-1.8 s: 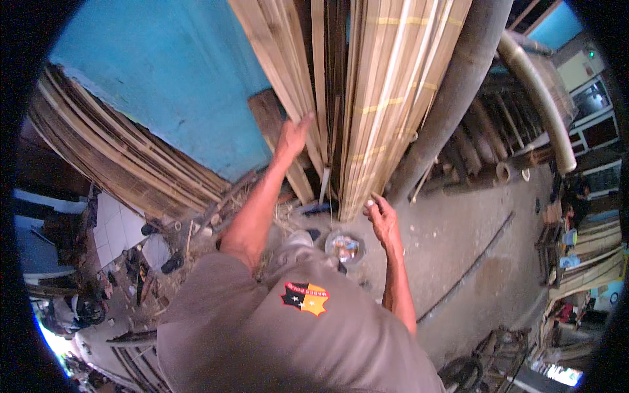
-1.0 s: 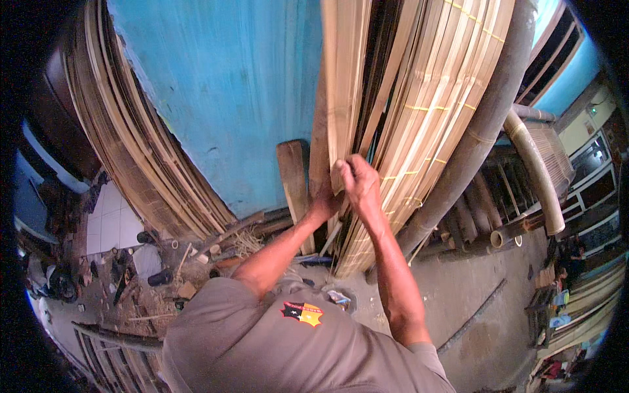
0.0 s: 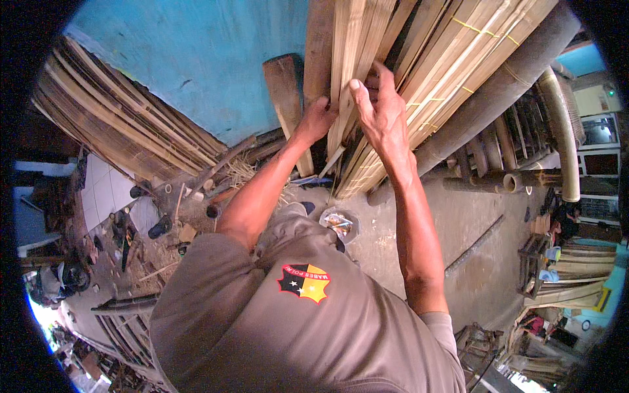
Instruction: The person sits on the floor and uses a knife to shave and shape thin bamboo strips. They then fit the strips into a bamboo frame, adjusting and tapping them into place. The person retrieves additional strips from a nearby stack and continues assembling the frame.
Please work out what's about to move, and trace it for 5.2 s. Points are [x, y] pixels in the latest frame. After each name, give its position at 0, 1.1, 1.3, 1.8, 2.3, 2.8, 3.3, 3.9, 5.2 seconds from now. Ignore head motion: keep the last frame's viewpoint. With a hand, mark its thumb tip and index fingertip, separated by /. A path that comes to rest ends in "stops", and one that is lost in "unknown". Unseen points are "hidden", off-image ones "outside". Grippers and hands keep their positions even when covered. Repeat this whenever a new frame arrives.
bunch of loose bamboo strips: [349, 64] [336, 54] [347, 53] [337, 46] [340, 31] [336, 13] [343, 32] [326, 52] [357, 54]
long pale bamboo strip: hidden hidden hidden [371, 32] [380, 23] [382, 7] [378, 25] [372, 50] hidden
left hand: [340, 106]/[338, 101] [328, 88]/[328, 86] [332, 93]/[331, 90] [334, 88]/[330, 89] [338, 83]/[331, 78] [336, 70]/[335, 74] [333, 86]/[344, 92] [332, 81]/[337, 82] [356, 64]/[351, 77]
right hand: [357, 82]/[372, 70] [342, 81]/[354, 83] [337, 86]/[355, 81] [353, 94]/[361, 87] [356, 101]/[366, 83] [356, 100]/[365, 85] [354, 94]/[357, 87] [358, 83]/[368, 96] unknown

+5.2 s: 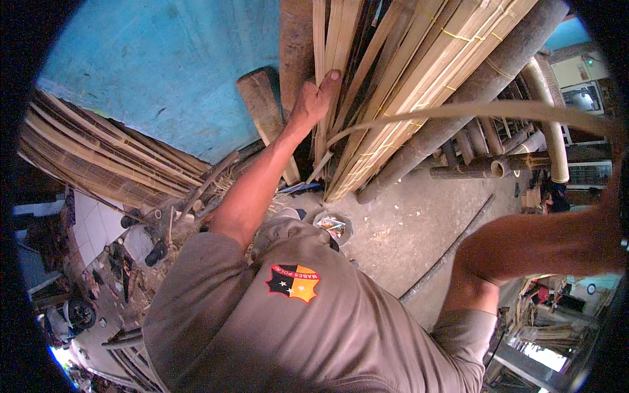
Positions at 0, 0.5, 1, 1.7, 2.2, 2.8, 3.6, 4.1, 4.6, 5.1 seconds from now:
bunch of loose bamboo strips: [332, 59] [339, 50] [362, 33] [347, 45] [347, 45] [347, 45] [347, 45] [347, 45] hidden hidden
long pale bamboo strip: hidden hidden [495, 296] outside outside [177, 385] [166, 379] [161, 381] [140, 378] [125, 368]
left hand: [333, 73]/[329, 86] [340, 67]/[338, 76] [355, 49]/[333, 56] [361, 185]/[354, 151] [331, 252]/[327, 240] [196, 325]/[196, 317] [182, 329]/[179, 321] [184, 338]/[180, 329] [179, 350]/[176, 343] [260, 351]/[261, 347]

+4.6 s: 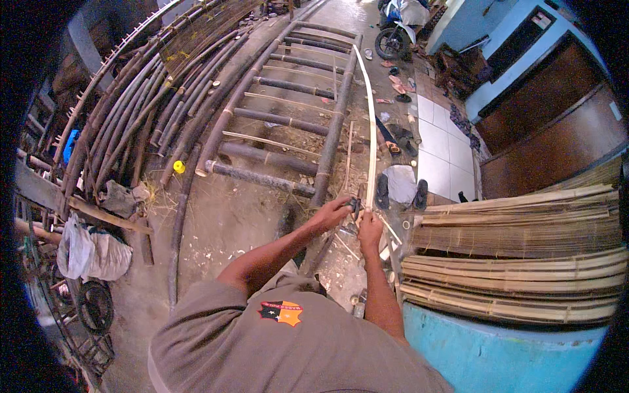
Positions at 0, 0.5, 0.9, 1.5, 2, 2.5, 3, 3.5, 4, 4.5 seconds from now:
long pale bamboo strip: [372, 118] [372, 84] [337, 87] [331, 124] [333, 116] stops
left hand: [349, 209]/[351, 203] [253, 243]/[252, 240] [241, 278]/[240, 278] [259, 281]/[256, 283] [257, 283]/[255, 285] [256, 250]/[253, 253] [295, 202]/[291, 204] [303, 199]/[300, 205] [340, 142]/[337, 150] [344, 138]/[341, 145]
right hand: [366, 209]/[362, 219] [367, 152]/[364, 162] [339, 147]/[335, 154] [316, 187]/[316, 190] [312, 196]/[315, 200] [352, 293]/[352, 294] [366, 271]/[362, 272] [395, 269]/[389, 272] [407, 189]/[405, 192] [415, 149]/[414, 154]

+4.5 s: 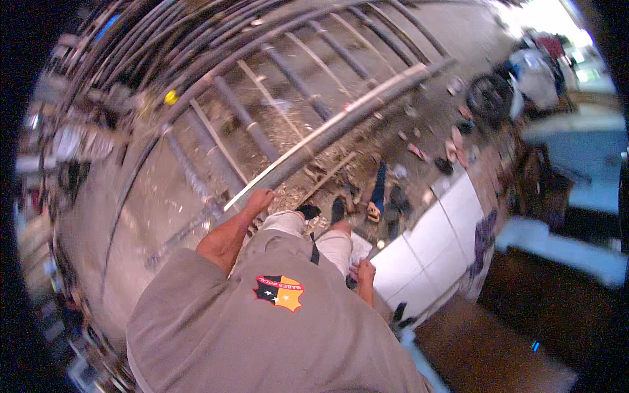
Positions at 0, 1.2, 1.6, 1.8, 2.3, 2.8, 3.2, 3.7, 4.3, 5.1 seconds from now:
long pale bamboo strip: [329, 124] [303, 153] [302, 157] [296, 153] [310, 132] [325, 122] [358, 104] [414, 60] [317, 122] [320, 122]
left hand: [276, 192]/[274, 194] [264, 185]/[251, 179] [264, 186]/[253, 182] [262, 184]/[252, 182] [252, 183]/[246, 185] [244, 189]/[240, 193] [286, 188]/[280, 185] [283, 185]/[278, 179] [252, 180]/[242, 177] [268, 167]/[262, 168]
right hand: [362, 257]/[358, 258] [305, 148]/[301, 136] [306, 147]/[303, 139] [304, 146]/[301, 138] [296, 146]/[298, 134] [333, 127]/[339, 121] [390, 88]/[386, 87] [333, 90]/[333, 81] [323, 127]/[330, 121] [335, 122]/[339, 112]

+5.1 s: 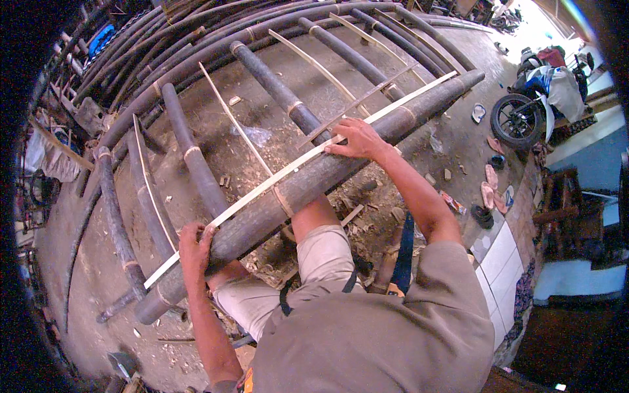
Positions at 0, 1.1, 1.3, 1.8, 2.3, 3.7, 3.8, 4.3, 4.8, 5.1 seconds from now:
long pale bamboo strip: [307, 157] [309, 159] [308, 157] [322, 148] [306, 166] [265, 190] [267, 189] [260, 194] stops
left hand: [210, 230]/[203, 230] [227, 216]/[217, 213] [226, 218]/[218, 208] [227, 221]/[222, 214] [234, 230]/[226, 213] [178, 260]/[174, 259] [177, 261]/[173, 260] [186, 253]/[172, 247] [180, 268]/[167, 264] [179, 271]/[166, 264]
right hand: [329, 149]/[336, 134] [344, 132]/[353, 117] [359, 112]/[372, 107] [395, 98]/[410, 96] [384, 111]/[389, 99] [323, 150]/[320, 127] [322, 153]/[322, 135] [313, 158]/[323, 145] [320, 152]/[330, 140] [319, 154]/[327, 140]

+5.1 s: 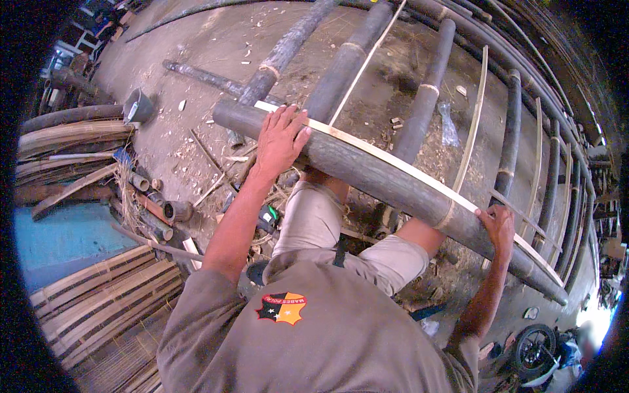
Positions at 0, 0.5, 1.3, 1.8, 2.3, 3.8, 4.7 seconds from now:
long pale bamboo strip: [432, 182] [433, 184] [430, 185] [447, 192] [441, 188] [433, 184] [441, 162]
left hand: [307, 131]/[303, 113] [312, 126]/[302, 114] [309, 126]/[298, 114] [305, 123]/[293, 112] [308, 125]/[295, 114] [313, 127]/[300, 111] [229, 226]/[229, 226]
right hand: [480, 214]/[491, 214] [479, 213]/[490, 213] [477, 214]/[489, 214] [473, 212]/[485, 214] [475, 212]/[487, 214] [479, 213]/[491, 215] [496, 207]/[503, 202]

